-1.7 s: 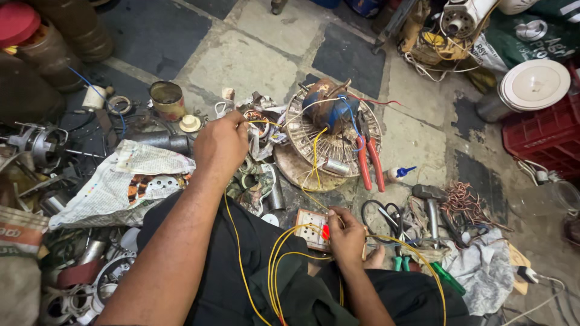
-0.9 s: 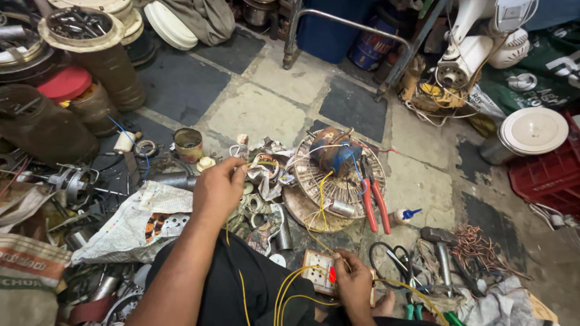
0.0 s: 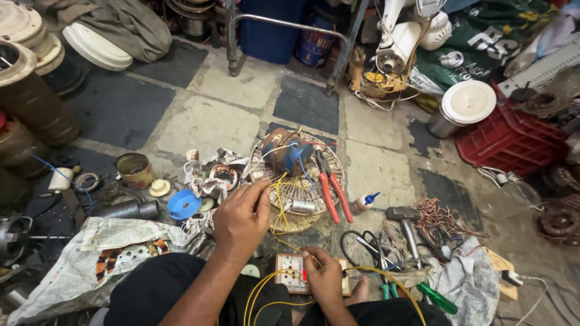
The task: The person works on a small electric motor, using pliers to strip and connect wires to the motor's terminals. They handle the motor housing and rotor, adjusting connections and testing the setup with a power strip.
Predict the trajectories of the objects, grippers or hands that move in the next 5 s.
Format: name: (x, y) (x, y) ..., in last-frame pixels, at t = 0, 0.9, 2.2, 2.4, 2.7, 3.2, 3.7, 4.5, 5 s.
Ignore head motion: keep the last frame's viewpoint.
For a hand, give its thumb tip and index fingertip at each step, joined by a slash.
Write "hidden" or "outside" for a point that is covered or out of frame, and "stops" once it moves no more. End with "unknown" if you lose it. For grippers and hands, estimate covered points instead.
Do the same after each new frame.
yellow test lead wire: (275, 186) (334, 137) (294, 272) (294, 247) (261, 240) (206, 273) (209, 291) (209, 325) (214, 310)
yellow test lead wire: (385, 274) (380, 270) (411, 318) outside (269, 271) (238, 257) (245, 266) (246, 276) (252, 260)
left hand: (268, 190)/(267, 180) (306, 153)/(305, 143) (274, 269)/(277, 263) (279, 260)/(279, 254) (251, 247)/(253, 244) (173, 194)/(170, 191) (188, 203)/(186, 203) (273, 233)/(283, 224) (258, 223)/(262, 220)
right hand: (306, 254)/(303, 252) (304, 251)/(303, 248) (293, 278)/(293, 274) (297, 276)/(301, 271) (295, 279)/(295, 268) (338, 271)/(338, 266) (297, 232)/(298, 223) (284, 235)/(282, 228) (283, 222)/(286, 214)

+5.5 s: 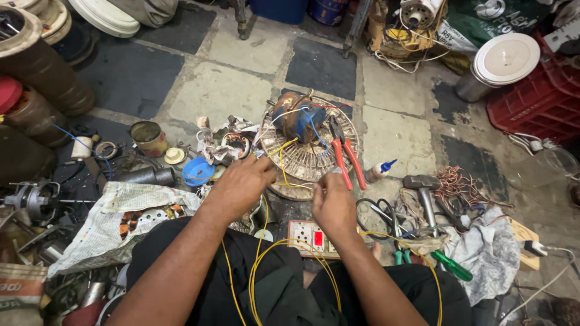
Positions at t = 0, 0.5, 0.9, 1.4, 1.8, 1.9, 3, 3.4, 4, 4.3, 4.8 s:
silver cylindrical capacitor: (333, 172) (330, 185) (371, 191) (328, 206) (334, 216) (327, 229) hidden hidden (324, 260) hidden hidden
yellow test lead wire: (227, 263) (229, 265) (225, 257) (232, 277) (220, 267) (220, 267) (220, 267) (220, 267) (220, 267) hidden hidden
yellow test lead wire: (266, 217) (266, 216) (259, 218) (265, 234) (255, 209) stops
left hand: (263, 186)/(271, 180) (257, 181)/(263, 178) (254, 174)/(258, 167) (284, 189)/(288, 172) (320, 234)/(317, 224) (318, 220)/(317, 212) (310, 271)/(314, 271) (235, 249)/(249, 240) (251, 129)/(250, 116) (264, 106)/(270, 105) (266, 105)/(272, 100)
right hand: (317, 185)/(322, 184) (346, 180)/(344, 178) (403, 173)/(397, 174) (358, 189)/(355, 192) (371, 205)/(364, 207) (360, 217)/(354, 218) (347, 228)/(345, 229) (338, 238)/(340, 235) (344, 255)/(345, 250) (356, 219)/(359, 214) (321, 155)/(338, 125)

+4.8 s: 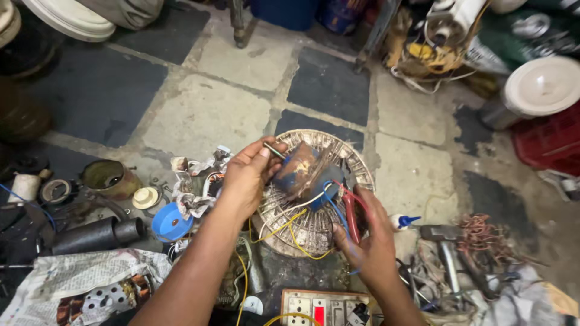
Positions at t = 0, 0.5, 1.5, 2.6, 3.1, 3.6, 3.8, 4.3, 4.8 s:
rusty blue electric motor: (306, 175) (314, 170) (317, 170) (318, 170) (317, 170) (315, 171) (314, 172) stops
left hand: (266, 147)/(274, 139) (271, 143)/(268, 151) (266, 140)/(267, 145) (269, 146)/(274, 140) (272, 142)/(272, 143) (269, 145)/(275, 142) (268, 149)/(277, 139) (274, 144)/(272, 146) (274, 145)/(270, 145)
right hand: (335, 226)/(359, 187) (334, 226)/(346, 189) (335, 227)/(343, 195) (335, 228)/(342, 197) (334, 228)/(341, 197) (334, 228)/(340, 196) (333, 230)/(340, 198) (329, 231)/(337, 199) (335, 229)/(342, 198)

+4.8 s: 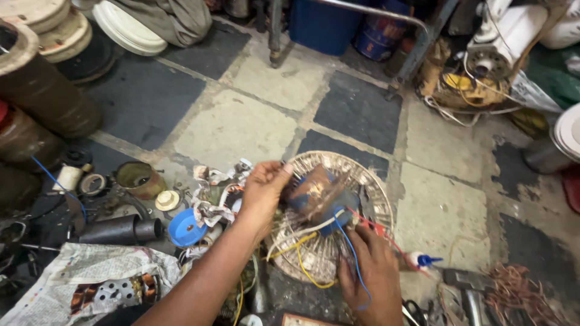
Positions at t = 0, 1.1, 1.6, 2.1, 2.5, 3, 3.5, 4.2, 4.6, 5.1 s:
rusty blue electric motor: (319, 199) (318, 190) (311, 190) (307, 191) (308, 192) (308, 193) (308, 191) (308, 191) (317, 202) (325, 192)
red-handled pliers: (370, 220) (381, 257) (376, 257) (377, 258) (372, 251) (374, 266) (373, 261) (377, 278) (348, 266) (379, 229)
left hand: (290, 165)/(286, 164) (307, 192)/(289, 156) (307, 191)/(287, 153) (306, 189)/(283, 152) (305, 194)/(284, 156) (306, 195)/(287, 157) (305, 194)/(287, 156) (308, 194)/(288, 154) (321, 210)/(303, 161) (326, 206)/(302, 164)
right hand: (343, 258)/(353, 227) (385, 307)/(379, 275) (423, 322)/(391, 259) (412, 325)/(382, 285) (419, 307)/(403, 270) outside/(378, 299) (412, 321)/(394, 268) (377, 308)/(388, 270) (360, 233)/(363, 227) (342, 234)/(339, 242)

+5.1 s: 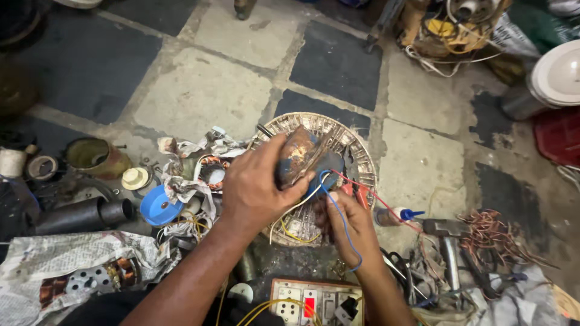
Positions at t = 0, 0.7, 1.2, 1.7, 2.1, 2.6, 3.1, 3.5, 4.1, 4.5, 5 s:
left hand: (310, 175)/(282, 132) (312, 175)/(274, 159) (312, 177)/(274, 160) (314, 177)/(276, 159) (313, 176)/(275, 159) (315, 176)/(276, 158) (314, 175)/(275, 159) (314, 176)/(275, 158) (313, 177)/(274, 159) (313, 187)/(275, 162) (274, 154)/(275, 159)

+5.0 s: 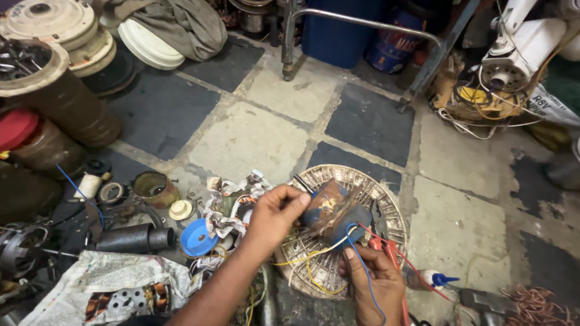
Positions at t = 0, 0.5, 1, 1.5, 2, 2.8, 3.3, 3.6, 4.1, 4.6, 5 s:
rusty blue electric motor: (334, 211) (335, 213) (336, 211) (325, 206) (325, 206) (325, 206) (325, 206) (325, 206) (336, 229) stops
red-handled pliers: (387, 249) (387, 249) (387, 249) (387, 249) (387, 249) hidden hidden (367, 249) outside outside outside
long thin motor bolt: hidden (305, 201) (291, 187) (255, 163) (307, 277) (243, 199) (221, 173) stops
left hand: (308, 198)/(308, 203) (298, 190)/(304, 197) (273, 168)/(278, 176) (229, 148)/(240, 157) (308, 224)/(323, 244) (227, 155)/(219, 152) (191, 136)/(195, 129) (294, 164)/(287, 155) (359, 217)/(347, 188) (357, 214)/(349, 193) (359, 214)/(348, 193)
right hand: (351, 255)/(352, 249) (350, 255)/(350, 247) (360, 253)/(359, 248) (445, 257)/(448, 254) (340, 280)/(353, 254) (370, 246)/(374, 240) (360, 254)/(364, 231) (361, 257)/(382, 224) outside/(381, 323) outside/(357, 313) outside/(360, 310)

